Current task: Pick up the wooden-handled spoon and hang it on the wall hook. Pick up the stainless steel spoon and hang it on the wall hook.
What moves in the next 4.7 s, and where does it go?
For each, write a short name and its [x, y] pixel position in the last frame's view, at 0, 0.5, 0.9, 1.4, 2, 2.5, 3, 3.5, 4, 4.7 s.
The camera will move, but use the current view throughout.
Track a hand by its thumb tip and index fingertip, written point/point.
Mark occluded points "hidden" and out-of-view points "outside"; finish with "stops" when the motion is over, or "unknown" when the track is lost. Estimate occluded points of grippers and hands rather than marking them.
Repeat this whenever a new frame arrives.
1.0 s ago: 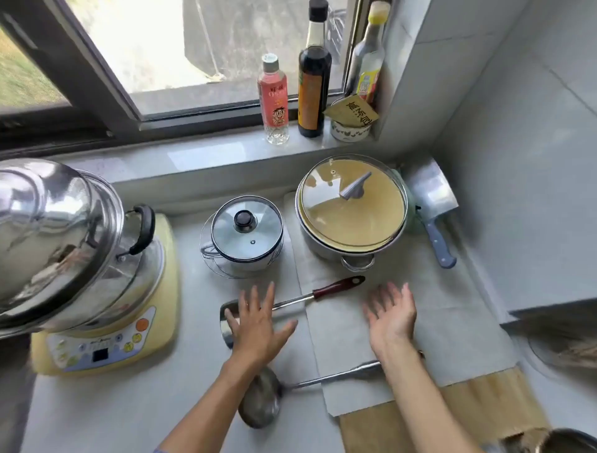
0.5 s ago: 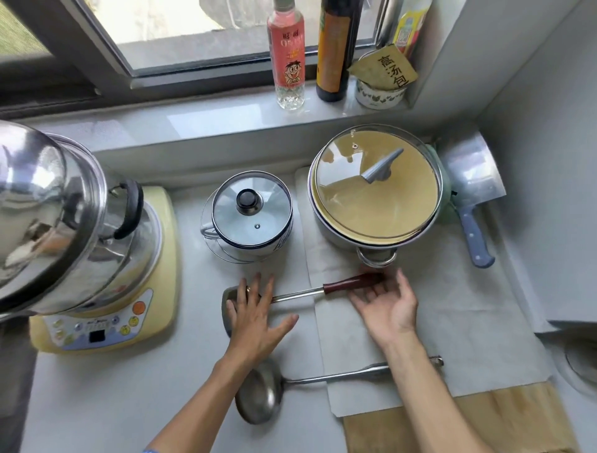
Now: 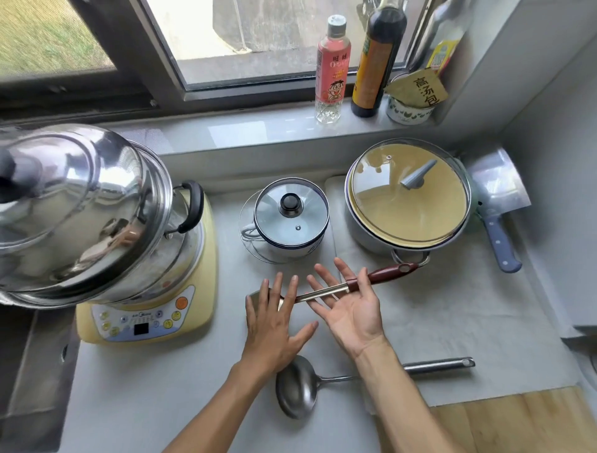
spatula with dark red wooden handle: [331, 290] [440, 225] outside outside outside outside outside stops
left hand: [316, 319]/[293, 274] [390, 319]/[379, 243] outside outside outside outside outside outside outside outside
right hand: [358, 267]/[332, 262] [504, 169]/[435, 181] unknown

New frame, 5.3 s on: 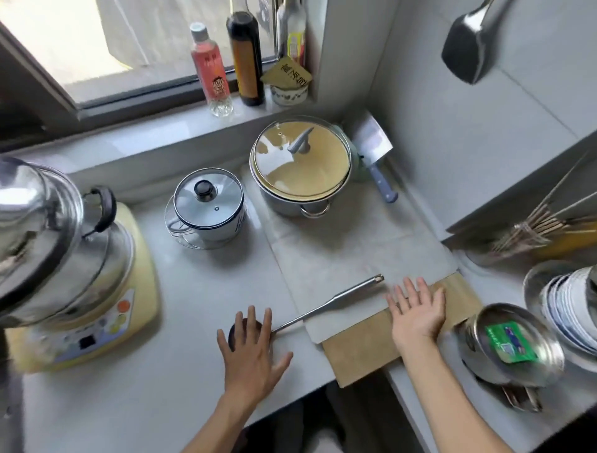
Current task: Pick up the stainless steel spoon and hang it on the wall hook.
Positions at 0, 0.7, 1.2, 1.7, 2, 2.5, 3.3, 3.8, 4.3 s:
stainless steel ladle: [310, 313] [308, 283] [471, 49] outside outside outside outside outside outside
left hand: [290, 353]/[267, 314] [288, 337]/[256, 293] [397, 202]/[368, 134] [571, 98]/[523, 16] [554, 111]/[512, 42] [540, 121]/[504, 55] [534, 144]/[540, 68] [538, 155]/[547, 82] [518, 148]/[524, 81]
right hand: [434, 285]/[409, 276] [323, 257]/[307, 260] outside/[463, 0] outside outside outside outside outside [552, 52]/outside

